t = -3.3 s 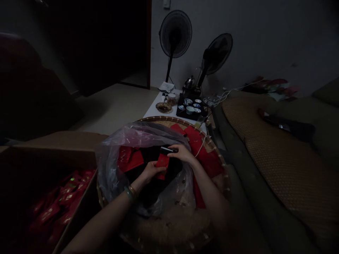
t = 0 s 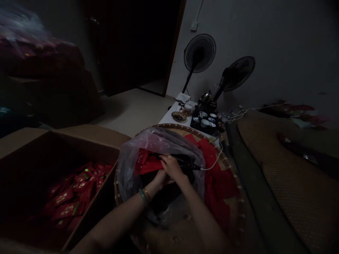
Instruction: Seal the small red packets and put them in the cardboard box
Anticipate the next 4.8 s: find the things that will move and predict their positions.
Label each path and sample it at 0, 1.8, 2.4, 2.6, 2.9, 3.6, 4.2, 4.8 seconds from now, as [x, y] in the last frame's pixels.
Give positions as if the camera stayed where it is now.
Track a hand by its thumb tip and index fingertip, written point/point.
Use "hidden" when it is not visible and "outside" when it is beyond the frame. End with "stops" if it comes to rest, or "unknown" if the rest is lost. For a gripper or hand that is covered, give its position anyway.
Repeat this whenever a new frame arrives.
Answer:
small red packet: [154, 164] [180, 175] [180, 176] [178, 177] [178, 182] [167, 171] stops
left hand: [171, 166]/[174, 170] [178, 176]/[179, 173] [173, 166]/[175, 170] [173, 167]/[174, 169] [171, 188]/[178, 175] [167, 175]/[167, 166] stops

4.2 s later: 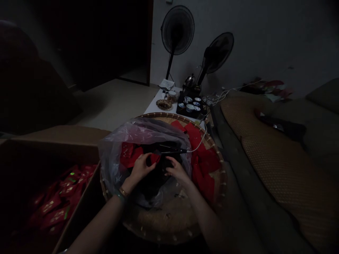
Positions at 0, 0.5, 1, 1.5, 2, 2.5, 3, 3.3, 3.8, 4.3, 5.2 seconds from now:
small red packet: [154, 159] [154, 159] [154, 159] [154, 159] [155, 159] [155, 159] [155, 160] [156, 161] [158, 162] [159, 164] [165, 166]
handful of dark tea leaves: [167, 166] [168, 165] [167, 163] [167, 166] [168, 165] [170, 165] [170, 165] [169, 165] [176, 160] [169, 158] [174, 160]
left hand: [155, 163]/[153, 155] [155, 162]/[153, 154] [155, 163]/[153, 154] [155, 163]/[153, 155] [155, 163]/[153, 155] [155, 163]/[154, 155] [156, 164]/[155, 155] [156, 164]/[155, 155] [157, 166]/[157, 156] [159, 168]/[159, 158] [163, 166]/[163, 156]
right hand: [167, 169]/[166, 158] [171, 160]/[168, 159] [169, 164]/[167, 158] [168, 165]/[167, 161] [169, 162]/[168, 160] [172, 158]/[168, 159] [174, 157]/[170, 158] [174, 157]/[168, 158] [178, 157]/[172, 154] [168, 164]/[162, 157] [176, 152]/[172, 153]

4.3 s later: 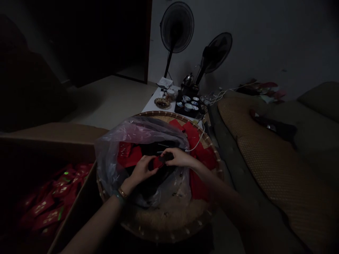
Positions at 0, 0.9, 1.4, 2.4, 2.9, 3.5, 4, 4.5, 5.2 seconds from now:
small red packet: [157, 163] [163, 166] hidden hidden [156, 166] [162, 165] [166, 164] [165, 165] hidden
handful of dark tea leaves: [168, 157] [172, 160] [169, 162] [170, 163] [168, 163] [169, 165] [176, 162] [176, 164] [170, 164]
left hand: [157, 168]/[157, 157] [161, 165]/[162, 155] [163, 163]/[163, 160] [160, 163]/[158, 161] [147, 162]/[150, 157] [163, 168]/[167, 163] [164, 166]/[165, 157] [161, 169]/[165, 153] [160, 177]/[162, 167]
right hand: [167, 163]/[161, 157] [175, 151]/[171, 152] [172, 155]/[168, 154] [171, 156]/[169, 157] [168, 158]/[168, 158] [170, 157]/[167, 157] [178, 157]/[177, 156] [177, 157]/[174, 159] [169, 160]/[166, 160]

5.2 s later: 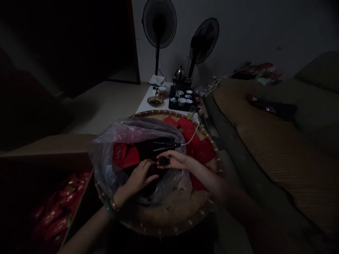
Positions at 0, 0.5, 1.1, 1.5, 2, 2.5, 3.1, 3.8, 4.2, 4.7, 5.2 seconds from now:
left hand: [156, 174]/[157, 165] [155, 164]/[158, 159] [156, 165]/[157, 158] [154, 165]/[154, 156] [154, 165]/[154, 157] [152, 164]/[151, 156] [152, 165]/[150, 158] stops
right hand: [163, 157]/[159, 157] [164, 157]/[160, 158] [163, 160]/[160, 159] [162, 158]/[159, 157] [163, 166]/[156, 159] [167, 158]/[161, 157] [163, 171]/[161, 164] [163, 165]/[161, 159] [159, 166]/[156, 160] [159, 167]/[155, 166] [158, 170]/[154, 164]

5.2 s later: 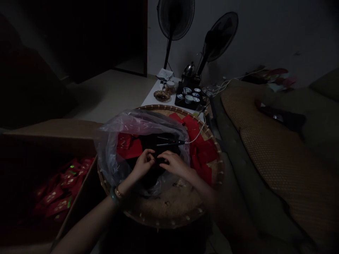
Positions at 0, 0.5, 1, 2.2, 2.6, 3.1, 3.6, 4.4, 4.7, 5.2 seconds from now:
small red packet: hidden hidden [157, 158] [158, 164] [160, 164] [158, 166] [157, 163] [153, 161] stops
left hand: [156, 160]/[154, 153] [156, 159]/[154, 153] [159, 168]/[159, 155] [163, 172]/[161, 169] [162, 173]/[163, 165] [161, 172]/[159, 169] [161, 170]/[160, 164] [158, 166]/[159, 159] stops
right hand: [161, 165]/[157, 158] [160, 162]/[157, 159] [164, 158]/[162, 157] [160, 159]/[163, 165] [163, 157]/[163, 166] [162, 167]/[159, 164] [163, 159]/[160, 159] [164, 155]/[164, 153] [162, 160]/[161, 158] [161, 159]/[161, 157]

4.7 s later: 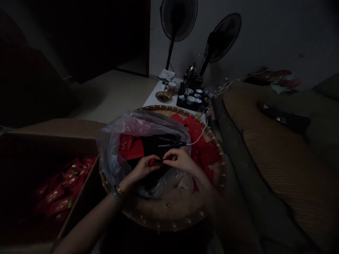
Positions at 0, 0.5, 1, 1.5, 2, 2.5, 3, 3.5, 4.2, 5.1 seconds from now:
left hand: [160, 167]/[160, 161] [160, 167]/[160, 160] [160, 168]/[161, 161] [160, 168]/[160, 160] [161, 172]/[161, 168] [162, 172]/[160, 167] [158, 158]/[160, 164] [156, 156]/[156, 161] [161, 165]/[159, 159] [157, 159]/[155, 156]
right hand: [164, 162]/[163, 159] [163, 160]/[162, 159] [159, 159]/[160, 157] [163, 163]/[161, 159] [163, 163]/[159, 162] [163, 167]/[163, 166] [161, 162]/[162, 160] [157, 161]/[155, 158] [152, 154]/[155, 152] [167, 148]/[164, 137]

